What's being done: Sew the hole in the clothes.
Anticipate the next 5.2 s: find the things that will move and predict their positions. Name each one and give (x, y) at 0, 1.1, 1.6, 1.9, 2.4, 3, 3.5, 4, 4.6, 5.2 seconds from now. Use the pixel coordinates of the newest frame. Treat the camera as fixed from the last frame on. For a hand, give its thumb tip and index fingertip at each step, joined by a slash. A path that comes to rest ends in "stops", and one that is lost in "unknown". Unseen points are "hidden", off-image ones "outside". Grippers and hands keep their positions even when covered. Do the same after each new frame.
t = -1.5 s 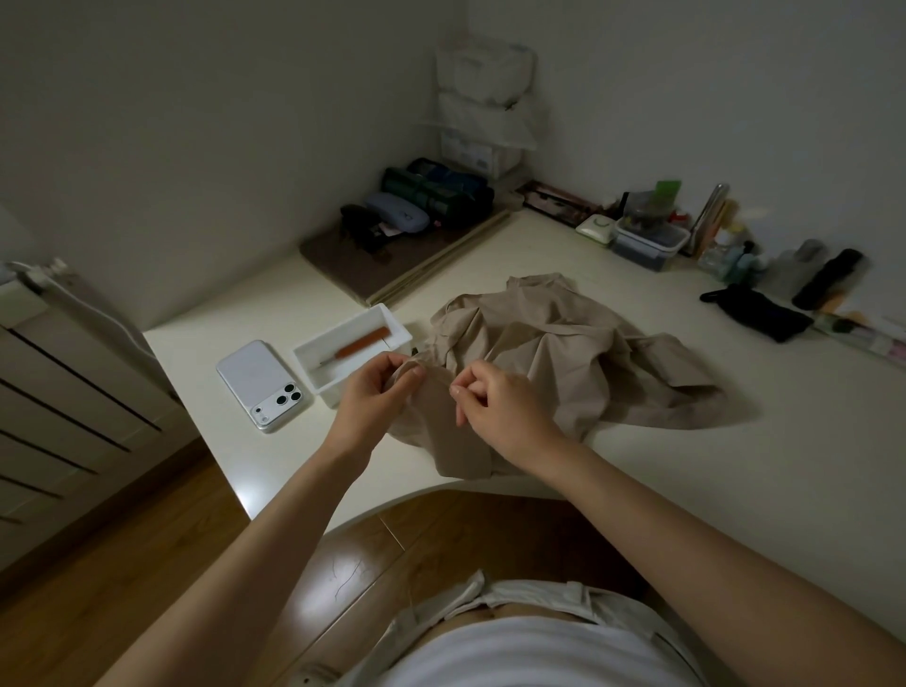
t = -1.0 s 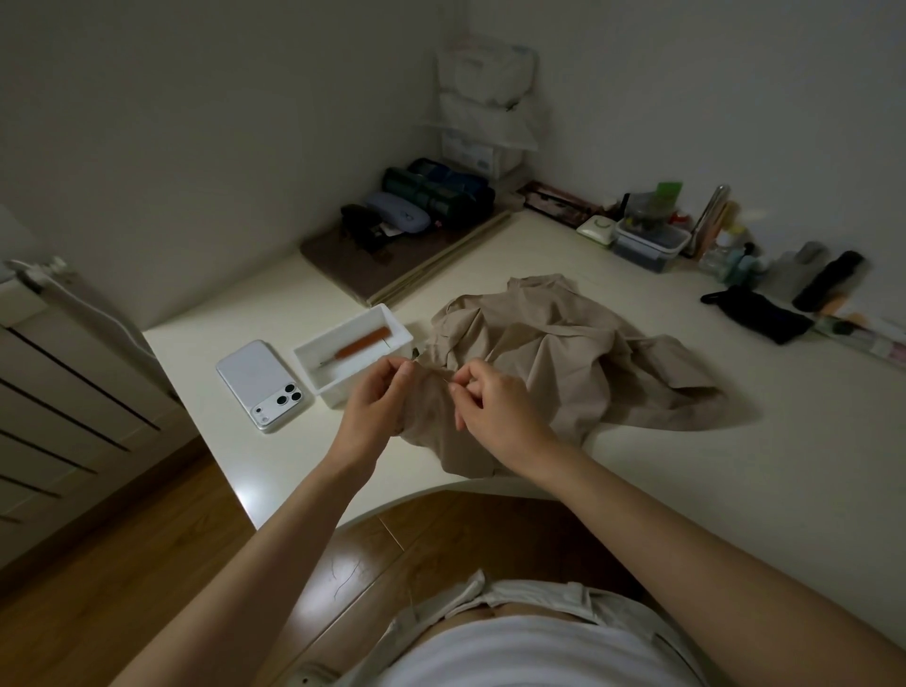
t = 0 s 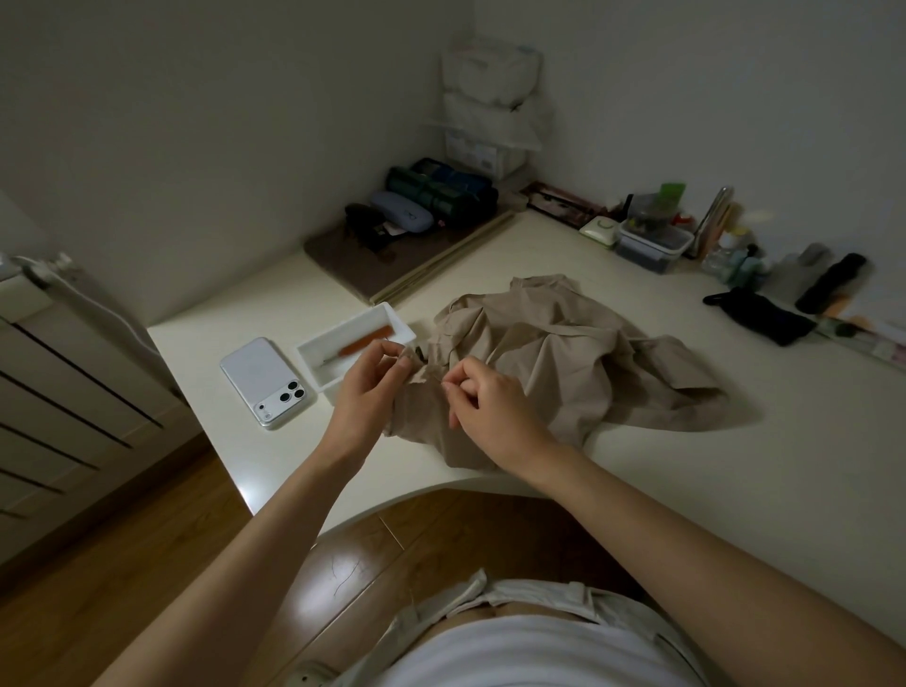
beige garment: (549, 368) (558, 367) (561, 366) (559, 365) (560, 365) (561, 364) (564, 365) (574, 367) (528, 391) (528, 391)
sewing needle with thread: (440, 381) (450, 358) (451, 354) (450, 352) (440, 355) (431, 371) (443, 350) (457, 323) (497, 252) (542, 325)
left hand: (407, 355)/(418, 364) (400, 356)/(399, 361) (429, 379)/(418, 370) (454, 378)/(428, 353) (445, 361)/(439, 382) (414, 353)/(420, 364) (414, 354)/(423, 358) (427, 376)/(436, 381) (457, 374)/(482, 388) (418, 281)/(427, 299)
right hand: (442, 382)/(440, 387) (449, 365)/(444, 366) (446, 354)/(442, 349) (442, 355)/(438, 348) (440, 358)/(436, 362) (428, 374)/(428, 379) (456, 336)/(443, 351) (462, 319)/(452, 332) (504, 244)/(490, 256) (550, 321)/(538, 333)

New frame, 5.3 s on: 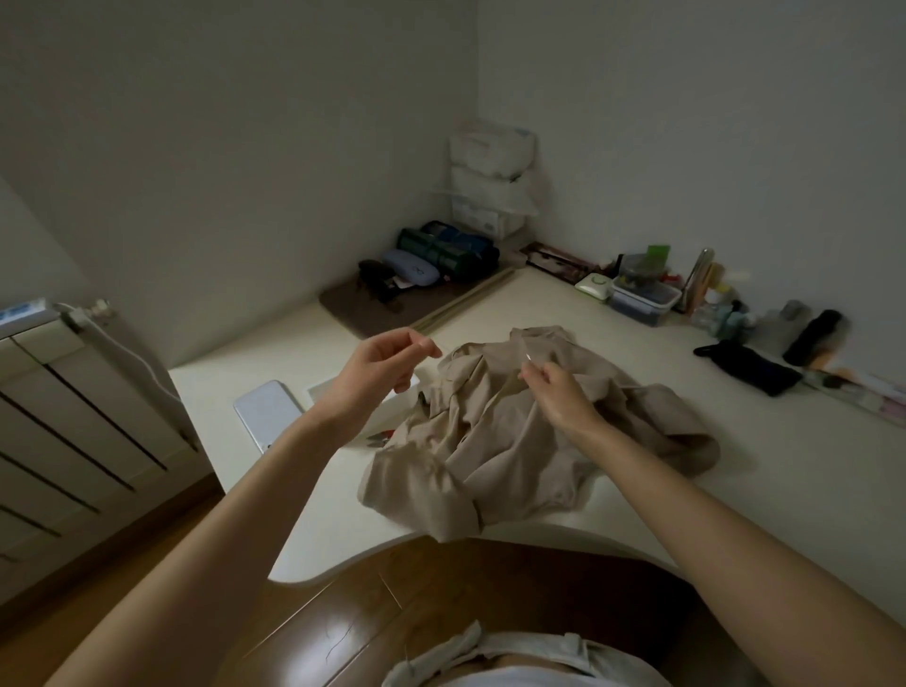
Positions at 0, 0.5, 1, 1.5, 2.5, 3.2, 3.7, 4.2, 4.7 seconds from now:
beige garment: (524, 432) (524, 432) (521, 441) (546, 417) (553, 414) (554, 415) (554, 416) (551, 419) (555, 424)
sewing needle with thread: (528, 360) (460, 387) (498, 386) (443, 439) (445, 426) (469, 408) (448, 414) (443, 417) (444, 425)
left hand: (429, 341)/(439, 360) (436, 378)/(444, 382) (415, 508)/(430, 480) (439, 438)/(423, 427) (442, 420)/(439, 424) (434, 414)/(440, 425) (431, 405)/(438, 419) (429, 412)/(435, 425) (434, 425)/(442, 439)
right hand: (522, 360)/(518, 377) (461, 379)/(457, 398) (499, 379)/(493, 395) (446, 443)/(451, 445) (439, 427)/(448, 435) (476, 398)/(465, 414) (456, 416)/(450, 419) (447, 422)/(437, 424) (441, 436)/(430, 437)

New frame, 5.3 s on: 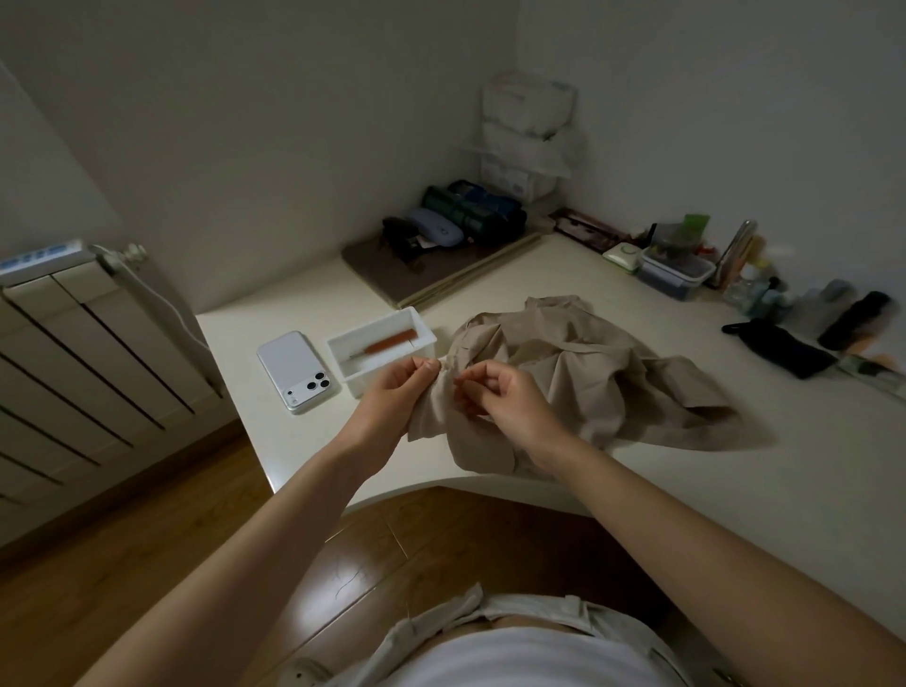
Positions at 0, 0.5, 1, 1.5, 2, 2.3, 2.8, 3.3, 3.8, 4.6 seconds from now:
beige garment: (569, 385) (569, 379) (570, 377) (563, 372) (565, 379) (560, 379) (572, 375) (565, 373) (574, 370) (556, 368)
sewing needle with thread: (454, 377) (452, 348) (445, 346) (508, 399) (445, 373) (491, 408) (480, 376) (493, 390) (467, 344) (461, 376)
left hand: (436, 360)/(447, 380) (448, 348)/(456, 370) (446, 347)/(453, 364) (417, 334)/(425, 347) (438, 344)/(442, 360) (421, 343)/(427, 361) (438, 340)/(444, 359) (443, 342)/(447, 358) (448, 334)/(455, 348) (418, 330)/(425, 344)
right hand: (461, 384)/(452, 379) (451, 362)/(446, 343) (446, 347)/(447, 347) (507, 395)/(515, 400) (446, 370)/(455, 383) (486, 405)/(495, 424) (479, 375)/(482, 364) (490, 386)/(494, 402) (486, 356)/(471, 343) (457, 378)/(455, 391)

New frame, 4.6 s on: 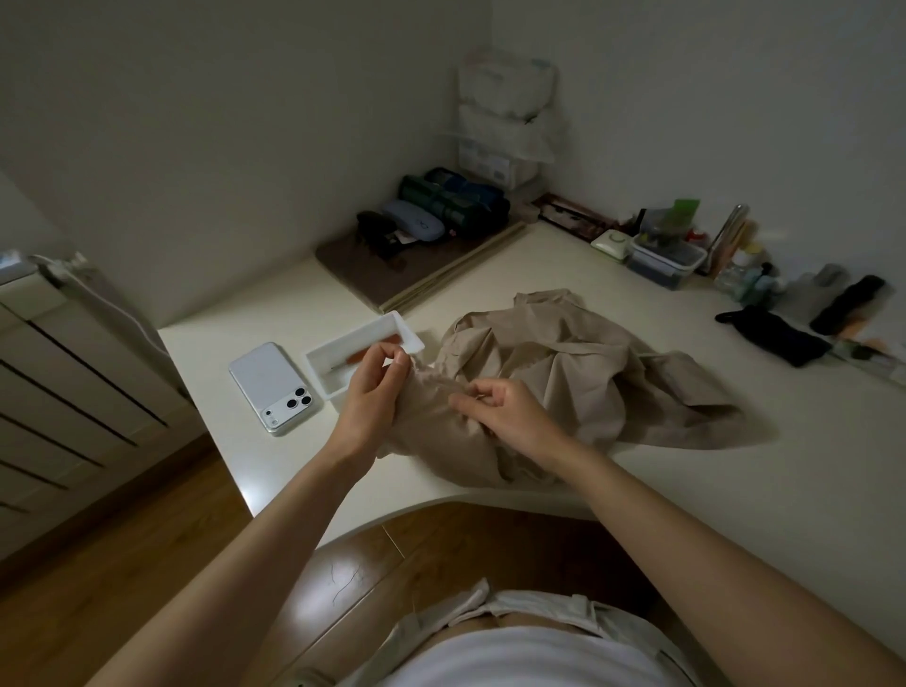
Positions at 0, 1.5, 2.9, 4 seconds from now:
sewing needle with thread: (456, 395) (441, 374) (440, 384) (435, 377)
left hand: (407, 348)/(415, 364) (415, 352)/(426, 369) (425, 380)/(414, 360) (429, 377)/(425, 376)
right hand: (452, 399)/(450, 411) (456, 372)/(441, 377) (442, 386)/(439, 396) (437, 377)/(436, 388)

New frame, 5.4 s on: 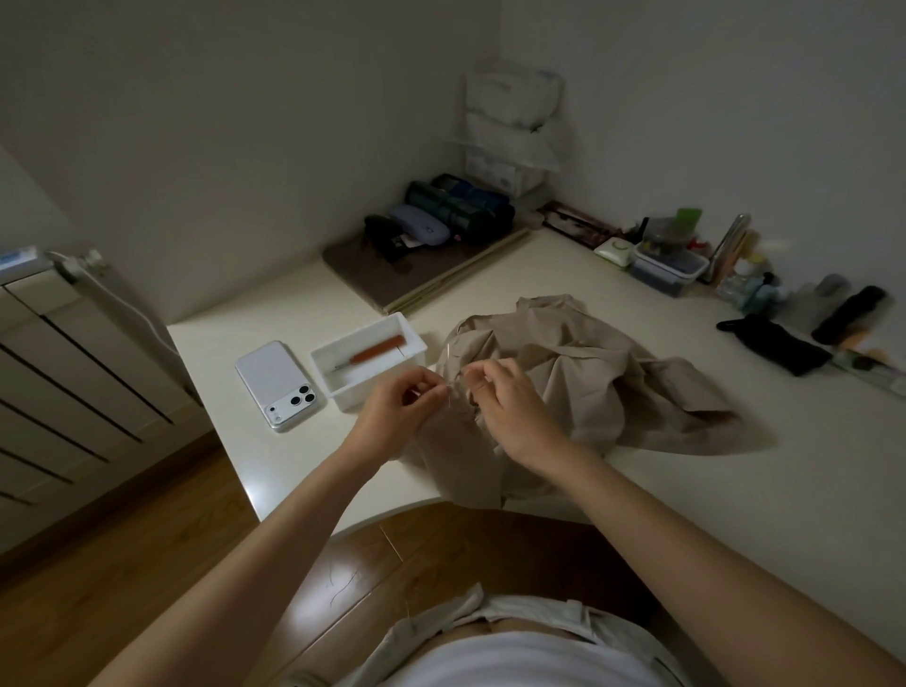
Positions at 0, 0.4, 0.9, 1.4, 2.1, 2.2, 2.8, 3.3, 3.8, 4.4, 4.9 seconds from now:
beige garment: (563, 387) (564, 394) (535, 406) (536, 385) (536, 385) (536, 385) (537, 408) (577, 388) stops
sewing needle with thread: (462, 373) (459, 369) (511, 300) (540, 305) (422, 369) (432, 363) (503, 358) (479, 357) (463, 376) (460, 388) (460, 377)
left hand: (447, 387)/(452, 394) (444, 411)/(445, 422) (416, 388)/(428, 413) (438, 331)/(452, 346) (450, 316)/(465, 332) (443, 317)/(460, 323) (448, 416)/(444, 424) (444, 384)/(450, 394) (440, 372)/(446, 386) (444, 375)/(452, 395) (441, 379)/(459, 379)
right hand: (465, 364)/(460, 367) (467, 359)/(455, 373) (511, 310)/(494, 320) (543, 314)/(527, 325) (428, 361)/(417, 370) (438, 354)/(426, 366) (501, 352)/(502, 370) (489, 358)/(476, 353) (466, 376)/(464, 377) (464, 387)/(459, 388) (462, 385)/(453, 382)

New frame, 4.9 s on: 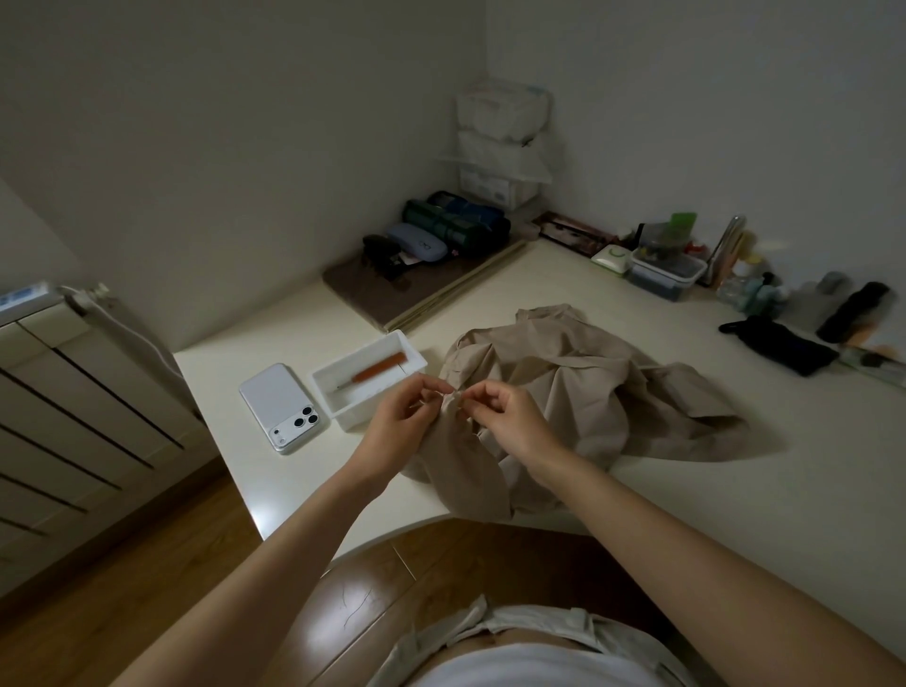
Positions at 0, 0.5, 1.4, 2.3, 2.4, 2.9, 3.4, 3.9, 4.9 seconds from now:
beige garment: (569, 401) (573, 400) (562, 400) (561, 406) (562, 406) (565, 404) (567, 403) (550, 402) (550, 402)
sewing needle with thread: (459, 394) (456, 395) (459, 402) (451, 393) (453, 394) (438, 393) (463, 341) (527, 361) (460, 369)
left hand: (439, 397)/(457, 396) (452, 397)/(459, 397) (444, 391)/(448, 392) (448, 396)/(455, 398) (444, 394)/(452, 397) (456, 409)/(464, 411) (458, 437)/(454, 410) (443, 374)/(458, 385) (464, 353)/(467, 366)
right hand: (461, 401)/(452, 398) (460, 397)/(453, 396) (462, 406)/(457, 401) (458, 398)/(455, 393) (464, 397)/(459, 391) (445, 392)/(443, 384) (465, 347)/(459, 358) (532, 358)/(523, 373) (458, 367)/(449, 375)

